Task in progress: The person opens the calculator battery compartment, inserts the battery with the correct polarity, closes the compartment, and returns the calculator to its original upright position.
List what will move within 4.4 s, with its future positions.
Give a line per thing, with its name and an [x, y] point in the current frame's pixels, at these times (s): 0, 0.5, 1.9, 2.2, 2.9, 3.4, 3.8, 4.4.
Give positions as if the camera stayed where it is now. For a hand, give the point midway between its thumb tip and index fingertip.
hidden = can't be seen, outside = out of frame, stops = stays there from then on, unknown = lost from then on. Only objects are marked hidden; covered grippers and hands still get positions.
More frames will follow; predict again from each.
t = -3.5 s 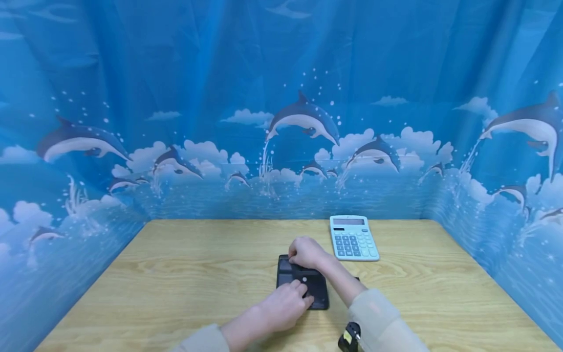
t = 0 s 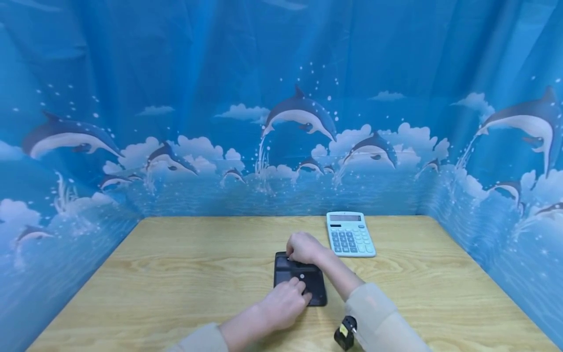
right hand: [288, 258] [288, 259] [289, 258] [289, 259] [289, 257] [300, 253] [318, 259] [338, 278]

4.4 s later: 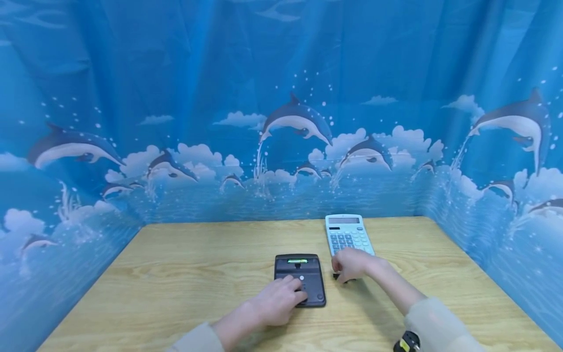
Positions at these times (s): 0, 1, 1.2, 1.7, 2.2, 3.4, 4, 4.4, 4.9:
black battery cover: [339, 276] [338, 272] [339, 272] [332, 261] [320, 256] [298, 257] [295, 257] stops
right hand: [337, 280] [340, 276] [340, 274] [335, 262] [324, 257] [298, 257] [294, 260] stops

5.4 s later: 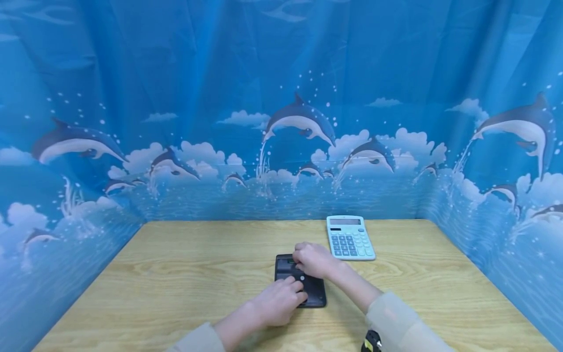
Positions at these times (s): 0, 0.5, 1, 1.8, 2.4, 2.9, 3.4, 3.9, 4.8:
left hand: [300, 305] [299, 304] [299, 304] [299, 305] [299, 305] [299, 303] [280, 265] [274, 257] [276, 262]
right hand: [297, 266] [296, 265] [296, 263] [295, 263] [295, 263] [298, 264] [308, 261] [315, 273] [314, 271]

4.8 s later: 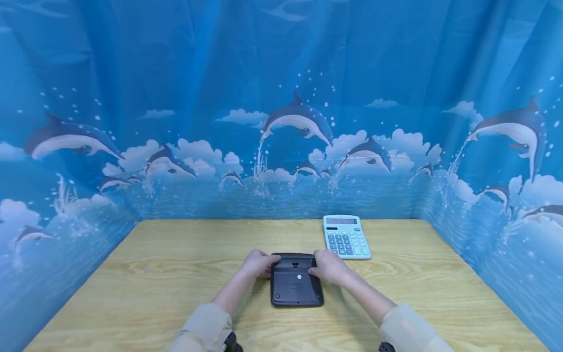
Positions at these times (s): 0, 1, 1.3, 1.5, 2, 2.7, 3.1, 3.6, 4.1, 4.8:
black calculator: [296, 279] [295, 276] [289, 269] [283, 264] [282, 252] [282, 247] [277, 241] [293, 241] [290, 236] [289, 237]
black battery cover: [296, 259] [295, 258] [288, 250] [284, 247] [280, 238] [277, 235] hidden hidden hidden hidden
left hand: [273, 261] [280, 256] [273, 249] [268, 246] [264, 239] [261, 238] [265, 233] [268, 241] [277, 250] [270, 245]
right hand: [311, 270] [307, 266] [292, 267] [282, 271] [283, 267] [283, 257] [288, 252] [304, 242] [305, 237] [304, 242]

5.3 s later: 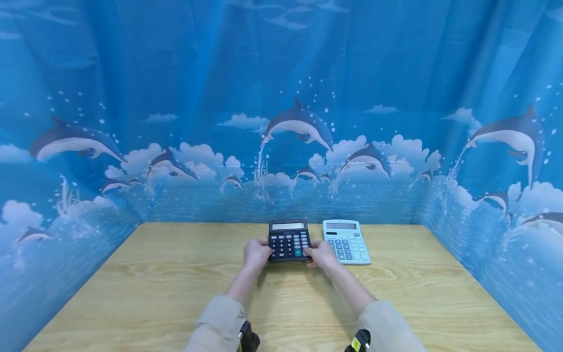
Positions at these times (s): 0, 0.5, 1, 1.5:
right hand: [305, 249] [304, 252] [306, 256] [307, 261]

